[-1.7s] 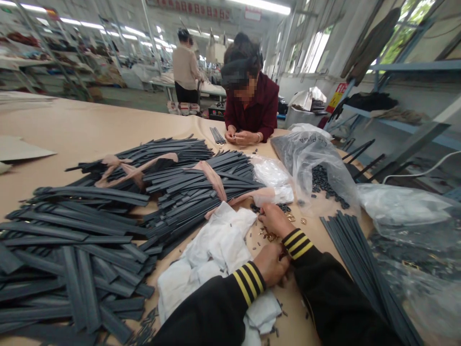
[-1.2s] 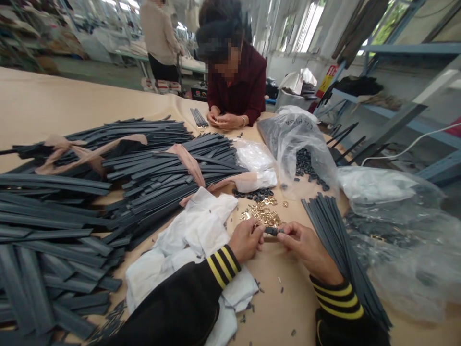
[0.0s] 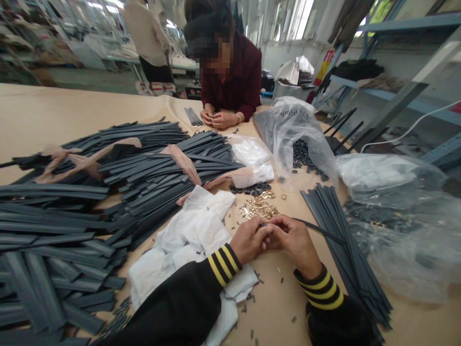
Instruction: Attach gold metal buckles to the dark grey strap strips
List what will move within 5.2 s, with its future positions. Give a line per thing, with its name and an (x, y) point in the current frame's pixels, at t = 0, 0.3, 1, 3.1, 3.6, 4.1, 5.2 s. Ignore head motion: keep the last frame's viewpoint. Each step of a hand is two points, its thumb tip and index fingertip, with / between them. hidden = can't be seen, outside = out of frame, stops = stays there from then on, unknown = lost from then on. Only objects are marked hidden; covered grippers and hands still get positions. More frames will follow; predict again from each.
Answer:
dark grey strap strip: (306, 224) (281, 225) (273, 239) hidden hidden hidden hidden
left hand: (270, 225)/(269, 231) (270, 222)/(266, 229) (275, 235)/(270, 238) (257, 240)/(253, 246) unknown
right hand: (269, 225)/(268, 227) (288, 219)/(285, 210) (277, 243)/(282, 256) (257, 256)/(252, 260) (319, 221)/(319, 219) (268, 233)/(272, 237) (261, 231)/(262, 234)

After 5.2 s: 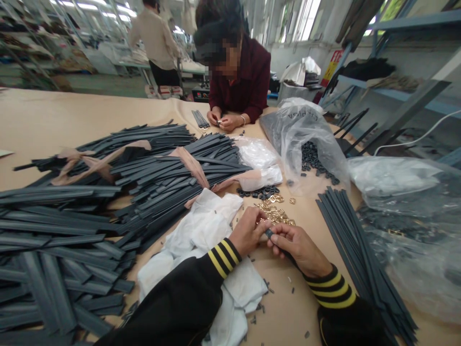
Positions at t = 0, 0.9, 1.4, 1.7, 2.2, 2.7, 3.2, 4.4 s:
dark grey strap strip: (270, 235) (277, 221) (282, 217) (273, 225) (276, 228) (268, 228) (279, 218) (284, 217)
small dark grey keeper loop: hidden hidden (267, 213) (266, 224) hidden hidden hidden hidden
left hand: (269, 223)/(266, 222) (254, 198)/(257, 200) (268, 213)/(271, 214) (269, 222)/(269, 222) (273, 225)/(271, 225) (279, 230)/(275, 238) (256, 211)/(256, 214) (280, 225)/(273, 226)
right hand: (271, 237)/(271, 240) (281, 223)/(282, 231) (286, 224)/(284, 232) (279, 230)/(277, 239) (279, 231)/(281, 243) (275, 232)/(279, 244) (287, 227)/(286, 235) (279, 228)/(276, 229)

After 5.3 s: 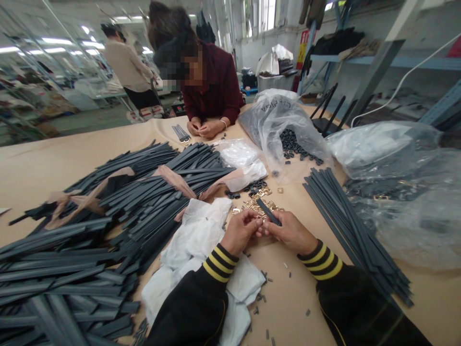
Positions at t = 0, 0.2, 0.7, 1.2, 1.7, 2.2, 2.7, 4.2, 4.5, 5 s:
dark grey strap strip: (269, 213) (269, 214) (261, 219) (261, 225) (254, 217) (254, 214) (254, 216) (263, 228) (262, 226) (276, 238)
gold metal buckle: (259, 219) (258, 218) (253, 212) (251, 216) (264, 223) hidden hidden hidden hidden hidden
left hand: (265, 220)/(261, 219) (262, 217)/(258, 218) (255, 210)/(252, 210) (253, 215)/(250, 215) (264, 219)/(261, 221) (260, 217)/(262, 218) (263, 219)/(262, 222) (259, 219)/(256, 225) (258, 217)/(257, 224) (265, 231)/(266, 235)
right hand: (264, 224)/(267, 231) (263, 223)/(267, 229) (265, 222)/(262, 220) (269, 229)/(263, 229) (264, 224)/(268, 221) (263, 224)/(265, 224) (264, 224)/(267, 225) (262, 236)/(267, 240) (264, 230)/(271, 241) (246, 203)/(245, 204)

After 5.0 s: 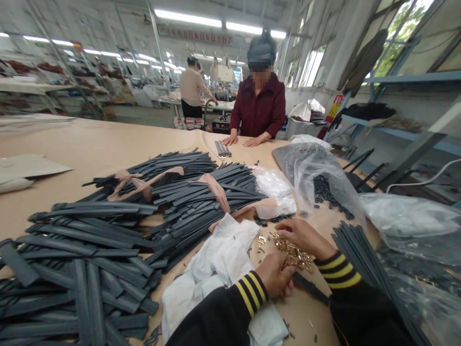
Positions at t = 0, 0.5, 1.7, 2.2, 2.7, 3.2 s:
dark grey strap strip: (308, 286) hidden (324, 247) (332, 249) (303, 272) (296, 271)
left hand: (296, 273)/(296, 279) (288, 258)/(286, 257) (290, 247)/(287, 261) (293, 251)/(285, 256) (297, 263)/(289, 267) (297, 266)/(291, 270)
right hand: (280, 236)/(277, 236) (281, 229)/(283, 235) (294, 256)/(291, 257) (309, 254)/(300, 242) (307, 281)/(311, 291) (304, 278)/(308, 297)

